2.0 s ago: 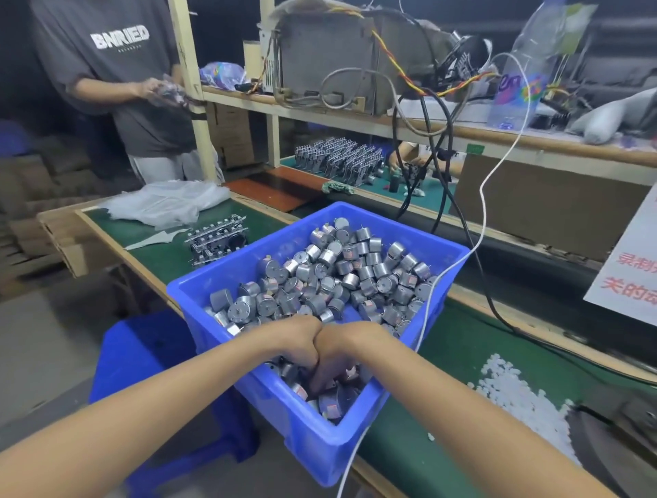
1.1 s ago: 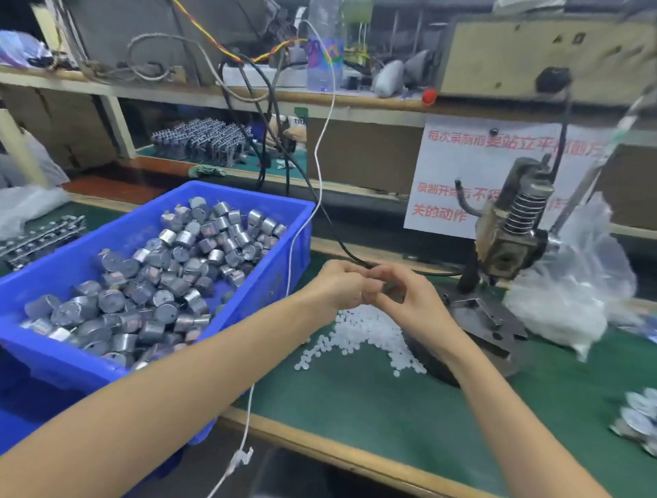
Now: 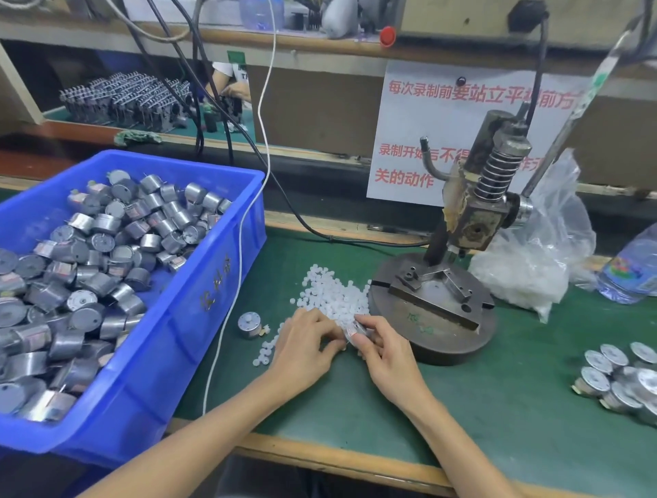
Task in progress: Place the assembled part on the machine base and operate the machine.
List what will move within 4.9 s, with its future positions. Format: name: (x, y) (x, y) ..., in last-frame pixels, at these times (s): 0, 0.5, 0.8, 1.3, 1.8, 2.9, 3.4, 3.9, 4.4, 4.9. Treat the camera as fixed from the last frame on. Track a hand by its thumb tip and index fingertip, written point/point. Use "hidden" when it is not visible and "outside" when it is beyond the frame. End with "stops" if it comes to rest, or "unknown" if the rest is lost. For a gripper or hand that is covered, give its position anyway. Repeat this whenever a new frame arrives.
small silver cylindrical motor: (354, 330) (351, 330) (351, 331) (340, 340) (396, 316) (441, 279) (439, 279) (501, 305) outside hidden
metal press lever with green tape: (573, 118) (573, 118) (573, 118) (573, 118) (573, 118) (623, 121) (623, 154) (564, 120) stops
left hand: (344, 336)/(344, 339) (333, 334)/(335, 334) (341, 339)/(337, 340) (327, 339)/(336, 323) (395, 322)/(410, 290) (453, 286)/(436, 266) (448, 286)/(433, 261) (499, 320)/(495, 300) outside outside
right hand: (354, 333)/(353, 319) (348, 333)/(349, 326) (348, 333)/(348, 325) (343, 349)/(338, 331) (404, 286)/(400, 306) (601, 120)/(592, 136) (595, 166)/(600, 153) (490, 305)/(499, 299) outside outside

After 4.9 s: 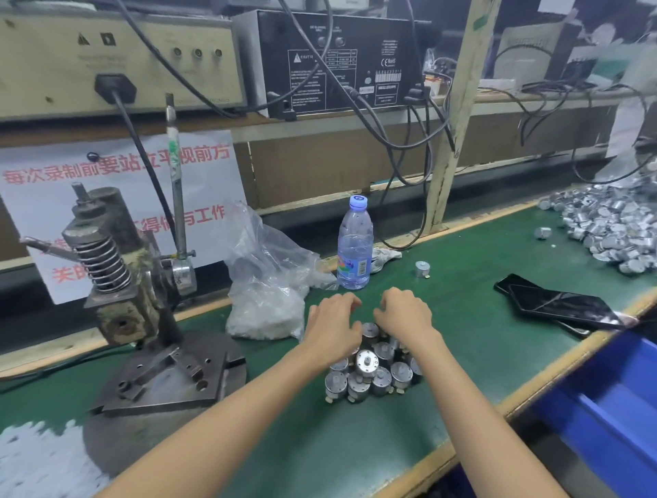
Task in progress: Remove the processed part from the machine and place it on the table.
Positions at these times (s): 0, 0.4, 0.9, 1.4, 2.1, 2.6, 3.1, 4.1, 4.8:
left hand: (358, 315)/(358, 294) (280, 307)/(290, 278) outside/(6, 327) outside outside outside outside outside outside
right hand: (379, 306)/(386, 302) (311, 268)/(308, 267) (15, 299)/(13, 291) outside outside outside outside outside outside

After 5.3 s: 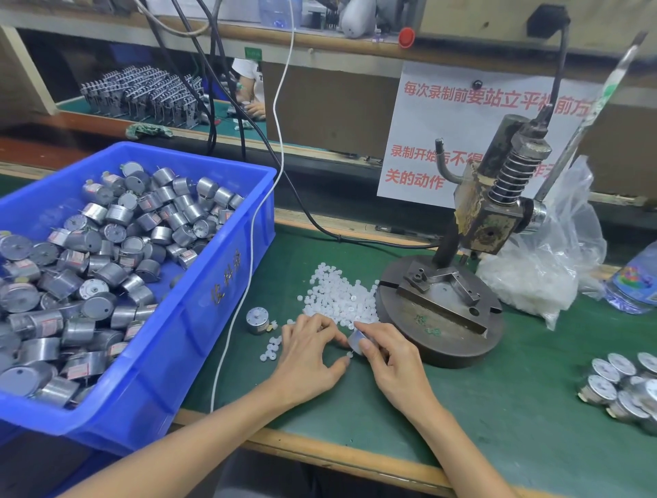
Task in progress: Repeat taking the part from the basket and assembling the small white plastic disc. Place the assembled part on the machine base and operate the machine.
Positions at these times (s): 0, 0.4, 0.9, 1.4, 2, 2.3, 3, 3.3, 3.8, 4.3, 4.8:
small silver cylindrical motor: (357, 342) (354, 344) (351, 349) (350, 348) (444, 285) (449, 282) (449, 283) (449, 281) (592, 319) outside hidden
metal press lever with green tape: (586, 123) (586, 123) (586, 123) (586, 123) (586, 123) (586, 123) (654, 208) (635, 121) (582, 126) stops
left hand: (350, 353)/(348, 342) (353, 352)/(347, 352) (348, 351)/(346, 351) (334, 357)/(350, 326) (460, 295)/(440, 273) (465, 290)/(448, 270) (466, 294)/(444, 273) (465, 291)/(447, 267) (607, 335)/(598, 312) outside outside
right hand: (364, 337)/(355, 321) (360, 342)/(351, 322) (354, 351)/(346, 331) (354, 347)/(345, 334) (478, 306)/(471, 302) (548, 237)/(538, 229) (648, 190)/(630, 197) (605, 153)/(627, 118) (615, 283)/(608, 299) outside outside

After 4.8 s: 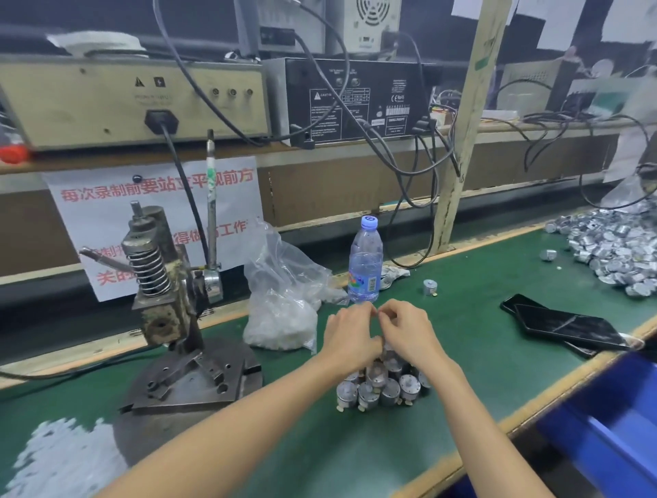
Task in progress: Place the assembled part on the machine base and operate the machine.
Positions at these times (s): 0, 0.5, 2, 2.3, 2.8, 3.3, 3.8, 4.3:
small silver cylindrical motor: hidden hidden hidden outside outside (65, 484) outside outside
left hand: (376, 332)/(373, 308) (229, 323)/(233, 299) outside outside outside outside outside outside
right hand: (383, 314)/(374, 318) (234, 306)/(222, 305) outside outside outside (64, 475)/(60, 473) outside/(66, 487) outside/(52, 491)

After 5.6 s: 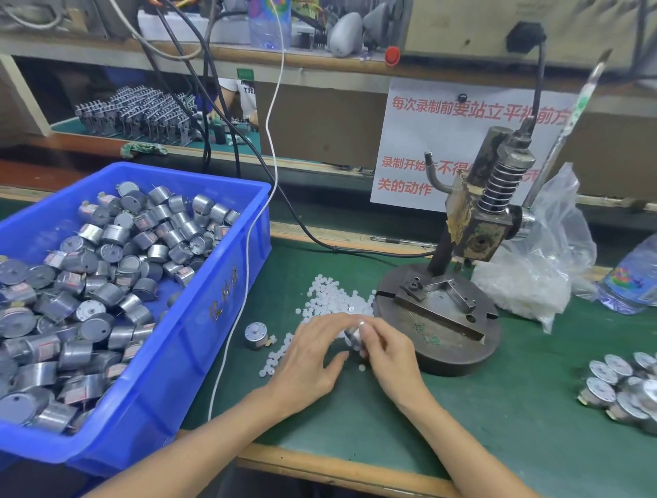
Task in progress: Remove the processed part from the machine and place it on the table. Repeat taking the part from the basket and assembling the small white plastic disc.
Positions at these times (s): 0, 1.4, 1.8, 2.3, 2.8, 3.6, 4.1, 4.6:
small silver cylindrical motor: (355, 335) (446, 290) (447, 289) (468, 301) (636, 354) outside hidden hidden
metal press lever with green tape: (565, 131) (634, 143) (636, 209) (573, 130) stops
left hand: (344, 353)/(359, 319) (456, 297)/(445, 273) (456, 295)/(442, 273) (477, 310)/(464, 290) (640, 359)/(632, 335) outside (492, 257)/(500, 231) (202, 236)/(201, 217)
right hand: (363, 324)/(349, 323) (618, 125)/(600, 154) (622, 192)/(613, 200) (508, 256)/(510, 255) outside outside (516, 229)/(510, 227) (212, 212)/(199, 211)

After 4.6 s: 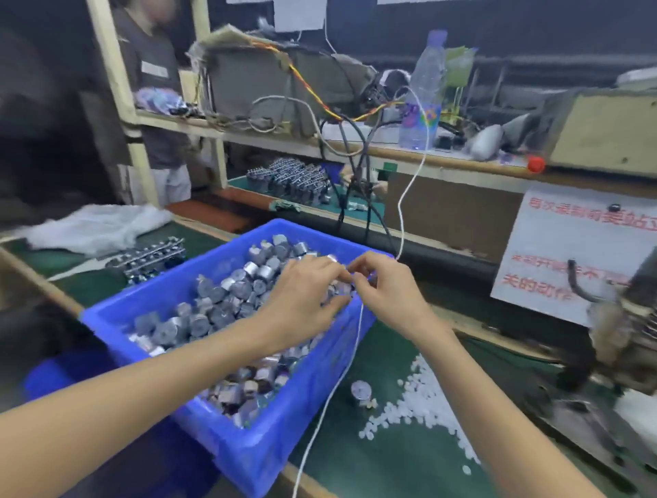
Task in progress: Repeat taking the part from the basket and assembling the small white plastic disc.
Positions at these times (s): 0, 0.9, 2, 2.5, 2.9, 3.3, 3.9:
small silver cylindrical motor: hidden (282, 308) (500, 451) (475, 459) stops
left hand: (347, 295)/(348, 280) (290, 326)/(291, 299) (470, 463)/(466, 467) (450, 444)/(456, 452) (461, 461)/(460, 456) (463, 464)/(465, 461) (444, 460)/(453, 434)
right hand: (356, 277)/(345, 274) (275, 302)/(289, 311) (496, 452)/(498, 436) (477, 462)/(474, 444) (474, 462)/(470, 444) (472, 462)/(471, 445) (466, 469)/(460, 445)

